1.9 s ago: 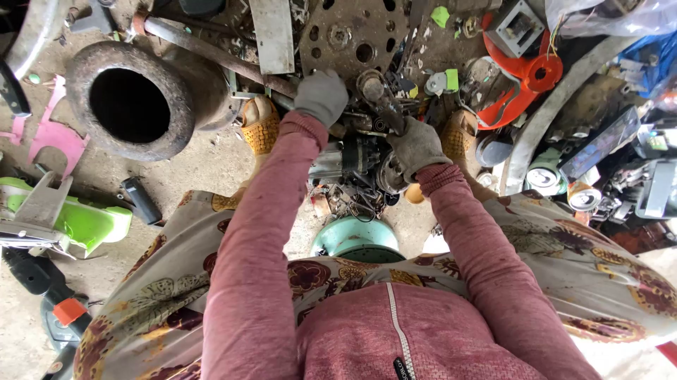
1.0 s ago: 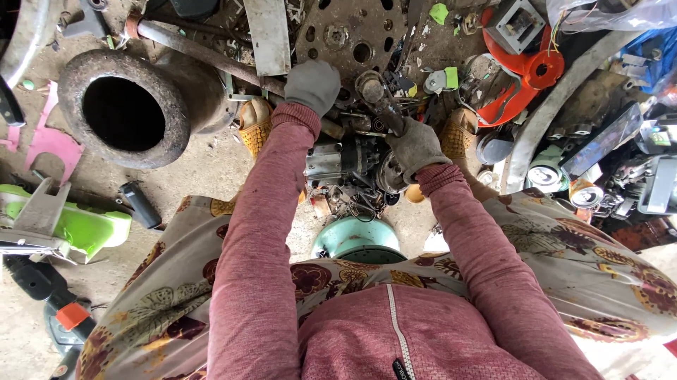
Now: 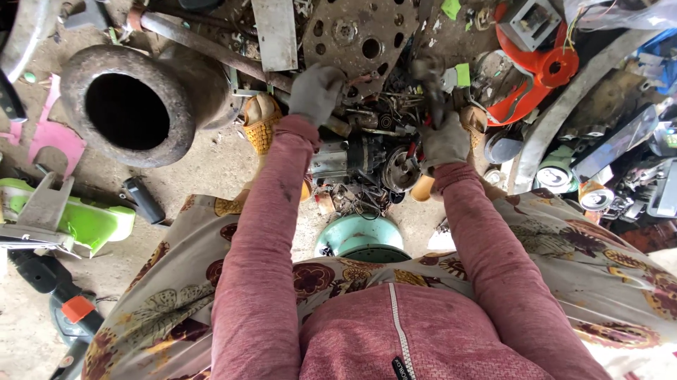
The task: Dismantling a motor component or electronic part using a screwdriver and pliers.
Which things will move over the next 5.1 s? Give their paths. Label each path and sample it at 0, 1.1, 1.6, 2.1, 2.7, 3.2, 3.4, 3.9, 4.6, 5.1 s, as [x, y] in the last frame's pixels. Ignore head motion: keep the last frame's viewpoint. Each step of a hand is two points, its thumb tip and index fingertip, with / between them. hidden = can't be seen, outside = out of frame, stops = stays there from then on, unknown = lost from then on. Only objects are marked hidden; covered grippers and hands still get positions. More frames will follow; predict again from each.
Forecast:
rusty metal hammer: [432, 93] [489, 91] [489, 91] [489, 91] [489, 91] [489, 91] [489, 91] [473, 88] [426, 123] [378, 134]
small motor part with copper windings: [354, 82] [386, 109] [489, 134] [452, 148] [392, 82] [362, 82] [358, 87] [356, 92] [354, 92] [348, 93]
left hand: [340, 81]/[343, 78] [380, 96]/[389, 95] [460, 163]/[465, 156] [443, 154]/[461, 99] [373, 99]/[377, 70] [353, 100]/[337, 82] [352, 98]/[338, 82] [338, 94]/[338, 96] [343, 92]/[344, 90] [333, 85]/[340, 91]
right hand: [420, 128]/[443, 122] [395, 125]/[395, 98] [458, 173]/[464, 142] [467, 141]/[466, 126] [417, 87]/[416, 60] [367, 83]/[372, 60] [429, 67]/[437, 58] [419, 126]/[443, 115] [399, 156]/[399, 145] [385, 140]/[389, 121]

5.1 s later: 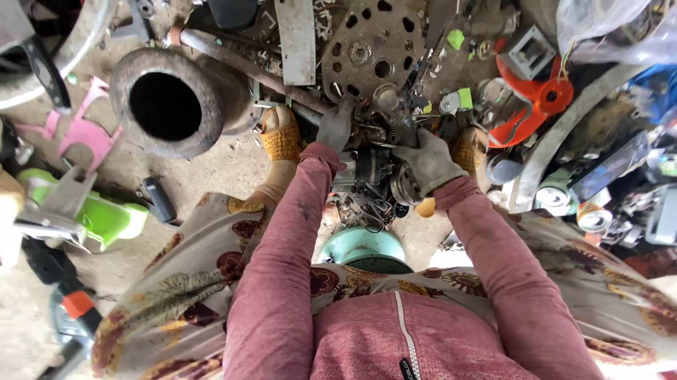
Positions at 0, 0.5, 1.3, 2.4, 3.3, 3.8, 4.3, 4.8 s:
rusty metal hammer: [395, 112] [422, 136] [389, 116] [600, 81] [459, 119] [487, 146] [563, 221] [563, 221]
small motor part with copper windings: [360, 108] hidden hidden hidden [355, 106] [455, 173] [537, 274] [555, 286]
left hand: [346, 100]/[351, 107] [348, 86]/[350, 91] [361, 102]/[353, 83] [348, 101]/[346, 100] [363, 115]/[370, 91] [397, 171]/[414, 166] [503, 272]/[513, 262] [527, 276]/[546, 256]
right hand: [394, 149]/[397, 132] [422, 137]/[425, 135] [402, 139]/[397, 122] [475, 96]/[489, 101] [440, 146]/[465, 134] [453, 201]/[472, 190] [551, 332]/[612, 316] [525, 309]/[625, 301]

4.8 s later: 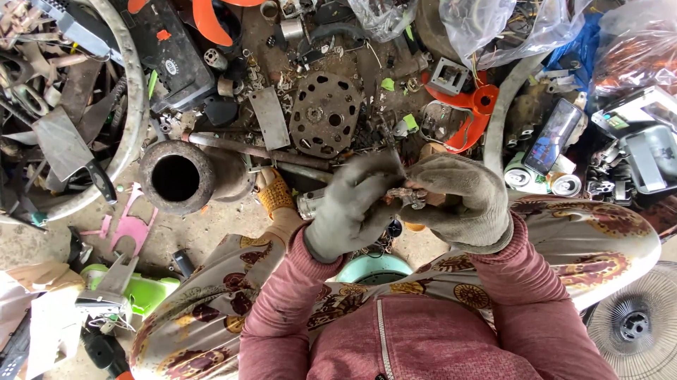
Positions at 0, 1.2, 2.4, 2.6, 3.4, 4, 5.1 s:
rusty metal hammer: [391, 149] [391, 149] [391, 130] [390, 137] [372, 129] [386, 138] [392, 112]
small motor part with copper windings: [407, 195] [417, 211] [337, 119] [337, 122] [335, 122] hidden [331, 126]
left hand: [399, 200]/[395, 178] [402, 225]/[399, 234] [334, 119]/[328, 108] [336, 127]/[329, 113] [335, 125]/[328, 112] [332, 122]/[327, 114] [329, 127]/[322, 119]
right hand: [404, 222]/[423, 179] [410, 234]/[418, 193] [394, 143]/[408, 138] [385, 169]/[401, 158] [372, 158]/[378, 150] [392, 150]/[392, 142] [373, 120]/[378, 101]

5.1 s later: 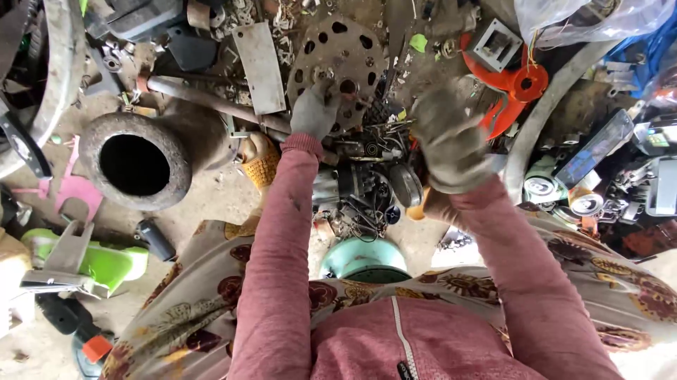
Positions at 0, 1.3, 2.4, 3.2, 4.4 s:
rusty metal hammer: [436, 111] [399, 127] hidden [471, 203] [471, 203]
small motor part with copper windings: [341, 95] [338, 100] [430, 219] [491, 297] [490, 306]
left hand: [338, 96]/[330, 82] [335, 100]/[323, 85] [404, 237]/[419, 193] [460, 309]/[470, 279] [469, 299]/[473, 277]
right hand: [410, 120]/[420, 93] [405, 151]/[408, 141] [417, 249]/[434, 216] [496, 306]/[530, 298] [494, 362]/[512, 311]

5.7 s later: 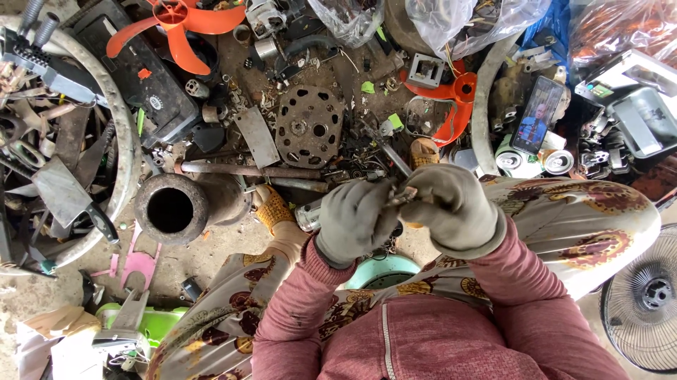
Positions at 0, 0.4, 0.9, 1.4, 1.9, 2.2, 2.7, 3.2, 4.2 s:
small motor part with copper windings: [402, 195] [402, 199] [376, 166] [386, 174] [398, 189] [398, 192] [384, 187] [386, 184] [389, 190]
left hand: [397, 207]/[390, 185] [396, 206]/[390, 195] [361, 177]/[367, 186] [362, 184]/[384, 173] [390, 196]/[375, 170] [396, 208]/[377, 169] [389, 199]/[360, 162] [379, 201]/[354, 143] [395, 191]/[374, 146]
right hand: [407, 217]/[410, 201] [407, 223]/[402, 183] [405, 162]/[394, 147] [397, 188]/[403, 176] [425, 192]/[438, 187] [440, 197]/[452, 188] [449, 188]/[464, 176] [404, 212]/[418, 149] [422, 183]/[431, 175]

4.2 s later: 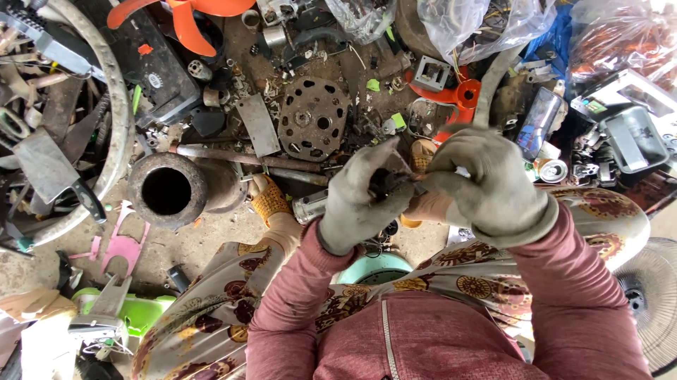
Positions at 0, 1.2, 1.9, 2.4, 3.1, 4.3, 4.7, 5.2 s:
small motor part with copper windings: [400, 184] [398, 185] [373, 152] [319, 149] [297, 152] [314, 146] [332, 154] [344, 151]
long dark metal pliers: hidden hidden hidden hidden hidden [373, 235] [360, 194] [361, 198]
left hand: [404, 185]/[391, 138] [382, 177]/[396, 144] [363, 152]/[377, 148] [303, 166]/[303, 159] [284, 173]/[271, 150] [301, 181]/[289, 153] [296, 170]/[305, 135] [320, 152]/[327, 125]
right hand: [432, 179]/[442, 171] [428, 178]/[420, 162] [378, 164]/[378, 156] [405, 148]/[423, 144] [383, 165]/[386, 159] [402, 242]/[378, 223] [393, 245]/[363, 209] [390, 207]/[374, 222]

